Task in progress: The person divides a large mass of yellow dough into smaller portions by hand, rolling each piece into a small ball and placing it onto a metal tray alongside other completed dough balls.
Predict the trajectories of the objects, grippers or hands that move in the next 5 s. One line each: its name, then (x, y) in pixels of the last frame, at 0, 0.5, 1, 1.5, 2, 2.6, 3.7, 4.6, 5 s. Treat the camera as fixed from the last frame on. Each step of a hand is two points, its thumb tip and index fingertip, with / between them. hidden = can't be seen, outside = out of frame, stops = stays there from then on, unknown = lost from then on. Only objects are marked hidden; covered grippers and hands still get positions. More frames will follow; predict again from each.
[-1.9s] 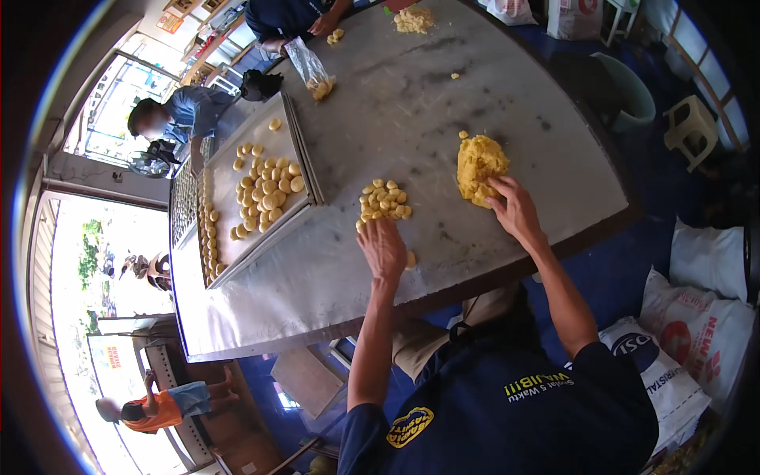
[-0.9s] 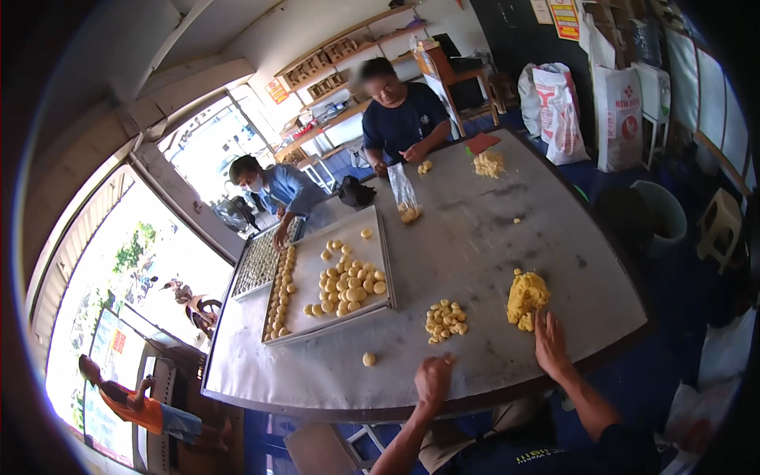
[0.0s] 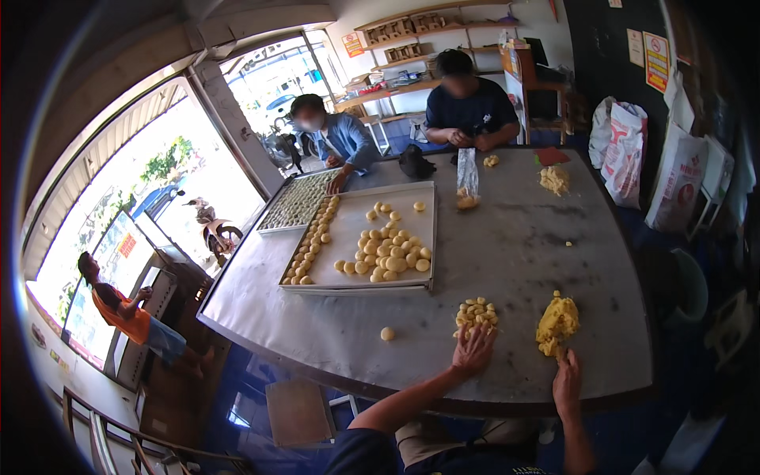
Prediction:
pale yellow dough ball: hidden (483, 365) (514, 363) (505, 366) (497, 369) hidden (399, 323) stops
left hand: (496, 346)/(495, 325) (479, 365)/(477, 352) (516, 352)/(517, 352) (505, 372)/(503, 363) (509, 372)/(504, 363) (493, 356)/(499, 362) (485, 329)/(481, 327) (454, 338)/(454, 330) (490, 368)/(488, 355)
right hand: (565, 365)/(569, 348) (569, 364)/(567, 353) (527, 360)/(528, 349) (506, 372)/(503, 365) (505, 367)/(511, 351) (555, 340)/(560, 327) (558, 358)/(558, 337) (563, 363)/(564, 348) (565, 356)/(567, 341)

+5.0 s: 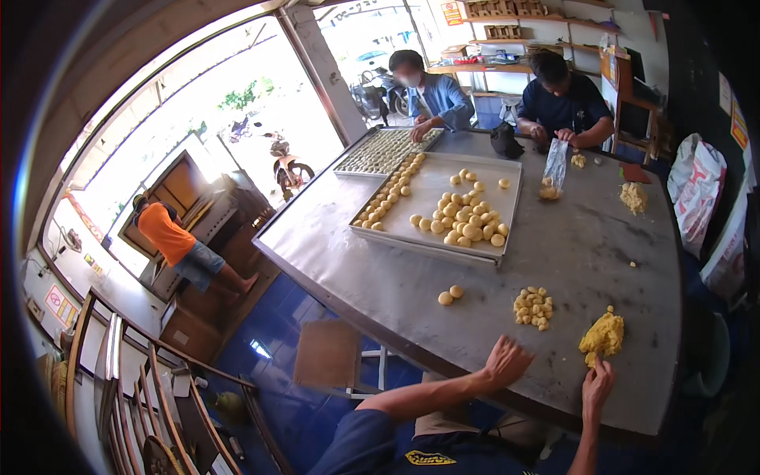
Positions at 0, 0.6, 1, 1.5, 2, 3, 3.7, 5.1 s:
pale yellow dough ball: hidden (513, 357) (516, 355) (521, 353) (556, 367) hidden hidden (460, 303)
left hand: (524, 361)/(526, 347) (548, 338)/(559, 314) (541, 333)/(548, 310) (517, 354)/(515, 343) (553, 358)/(553, 354) (535, 368)/(533, 359) (534, 354)/(535, 360) (512, 318)/(506, 319)
right hand: (594, 372)/(601, 357) (594, 381)/(601, 367) (594, 373)/(596, 368) (591, 394)/(596, 378) (558, 367)/(565, 353) (537, 371)/(536, 359) (584, 356)/(599, 339) (582, 379)/(586, 363)

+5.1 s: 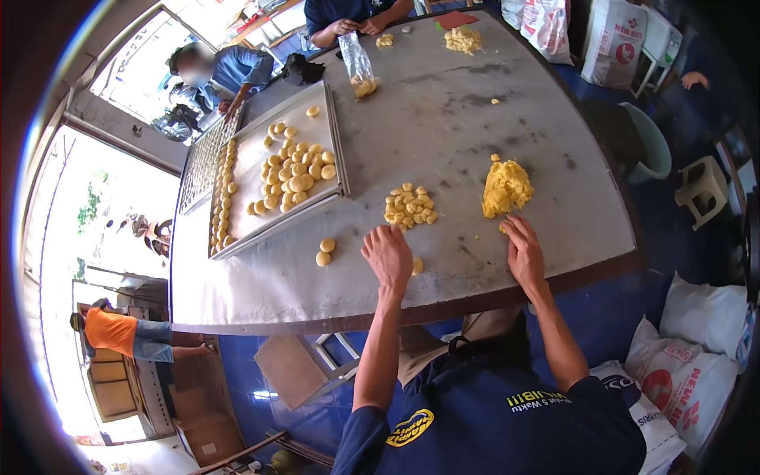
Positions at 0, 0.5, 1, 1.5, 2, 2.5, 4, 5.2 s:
pale yellow dough ball: hidden hidden (384, 214) (407, 239) (429, 262) hidden (429, 272) (421, 254)
left hand: (397, 231)/(393, 235) (390, 264)/(376, 250) (389, 212)/(383, 206) (435, 230)/(422, 215) (445, 224)/(438, 199) (443, 249)/(439, 233) (442, 270)/(436, 262) (414, 254)/(424, 256)
right hand: (514, 241)/(507, 224) (505, 234)/(502, 220) (521, 236)/(518, 219) (519, 232)/(514, 222) (525, 239)/(520, 221) (528, 227)/(521, 217) (429, 274)/(423, 254) (503, 234)/(502, 221)

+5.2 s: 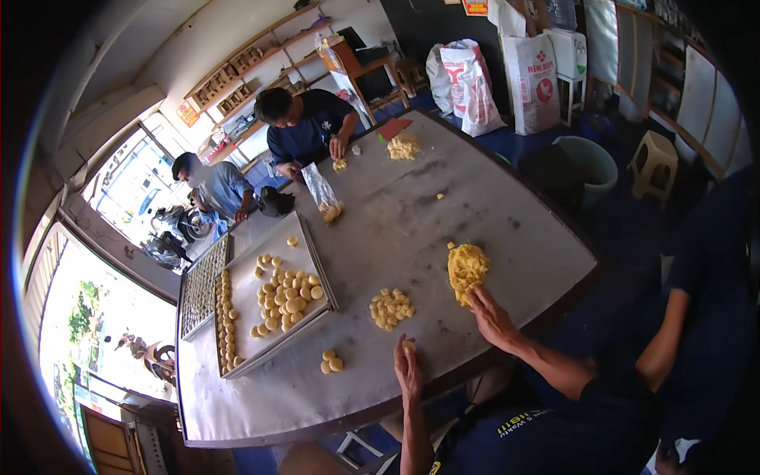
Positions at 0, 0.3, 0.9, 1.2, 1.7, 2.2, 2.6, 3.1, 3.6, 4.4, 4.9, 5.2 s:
pale yellow dough ball: (408, 346) (388, 352) (345, 363) stops
pale yellow dough ball: hidden hidden hidden hidden hidden hidden (420, 351) (422, 347) (425, 343) (432, 346) (439, 337) (429, 341)
left hand: (402, 347)/(411, 347) (410, 353)/(408, 349) (383, 333)/(368, 334) (385, 362)/(371, 349) (386, 337)/(382, 331) (421, 322)/(402, 308) (419, 317)/(401, 295) (423, 339)/(409, 328) (415, 339)/(413, 336) (441, 346)/(430, 339) (446, 346)/(439, 340) (422, 340)/(430, 345)
right hand: (473, 306)/(469, 296) (478, 311)/(473, 295) (476, 304)/(470, 289) (480, 307)/(476, 287) (487, 294)/(477, 283) (485, 294)/(480, 284) (494, 288)/(485, 279) (493, 292)/(486, 285) (500, 309)/(491, 296) (431, 351)/(426, 346) (435, 345)/(431, 329) (465, 287)/(466, 262)

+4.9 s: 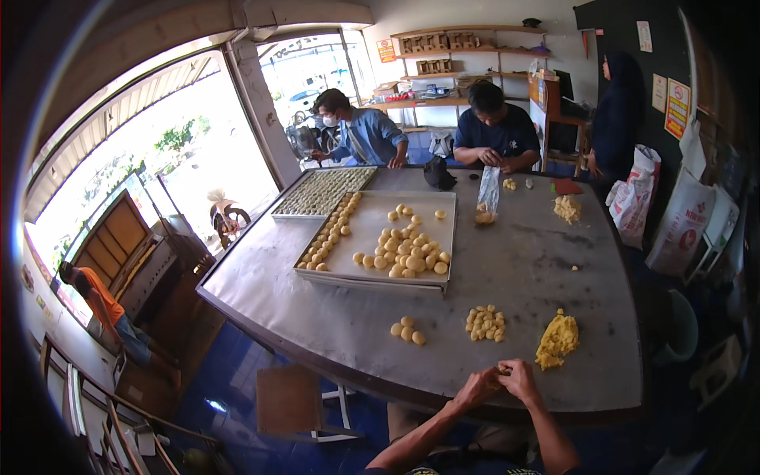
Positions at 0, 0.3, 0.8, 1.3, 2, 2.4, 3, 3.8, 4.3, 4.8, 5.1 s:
pale yellow dough ball: (499, 373) (490, 370) (474, 366) (469, 368) (461, 372) (425, 343) stops
pale yellow dough ball: hidden hidden hidden hidden hidden hidden hidden (473, 380) (482, 377) (492, 374) (509, 371)
left hand: (499, 384)/(496, 375) (489, 366)/(488, 374) (470, 355)/(481, 358) (470, 370)/(471, 366) (467, 362)/(463, 353) (461, 332)/(453, 326) (474, 378)/(477, 367) (498, 354)/(495, 339) (481, 372)/(479, 360) (488, 364)/(486, 366) (505, 362)/(510, 361)
right hand: (491, 377)/(497, 363) (545, 351)/(561, 332) (555, 354)/(560, 348) (550, 373)/(549, 359) (548, 372)/(556, 354) (548, 368)/(548, 353) (555, 373)/(562, 353) (563, 374)/(567, 357) (557, 372)/(556, 367) (554, 386)/(552, 374) (516, 373)/(518, 361)

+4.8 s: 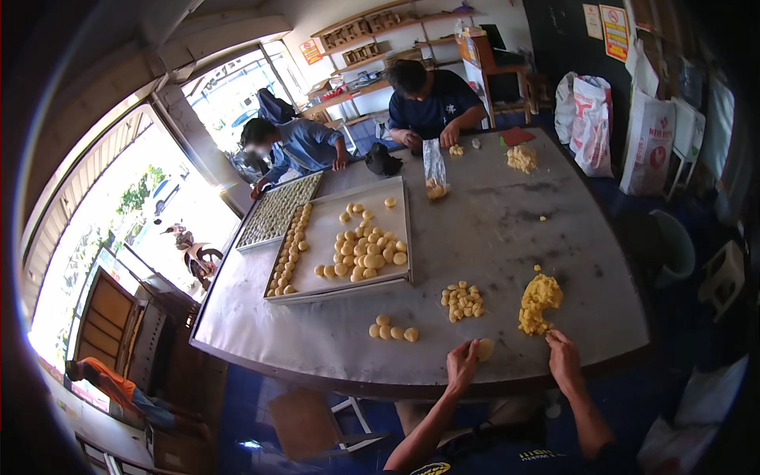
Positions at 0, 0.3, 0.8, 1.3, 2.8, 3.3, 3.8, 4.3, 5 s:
pale yellow dough ball: (484, 349) (500, 344) (486, 350) (493, 349) (459, 353) (419, 334) stops
left hand: (478, 341)/(477, 342) (494, 335)/(500, 332) (488, 355)/(483, 347) (493, 350)/(491, 349) (455, 328)/(449, 320) (454, 321)/(445, 314) (459, 357)/(458, 348) (479, 329)/(468, 311) (460, 360)/(457, 348)
right hand: (553, 347)/(548, 334) (507, 344)/(507, 332) (488, 357)/(484, 346) (503, 345)/(508, 314) (536, 339)/(542, 313) (542, 326)/(539, 314) (553, 332)/(552, 320) (560, 347)/(562, 327) (478, 336)/(468, 330)

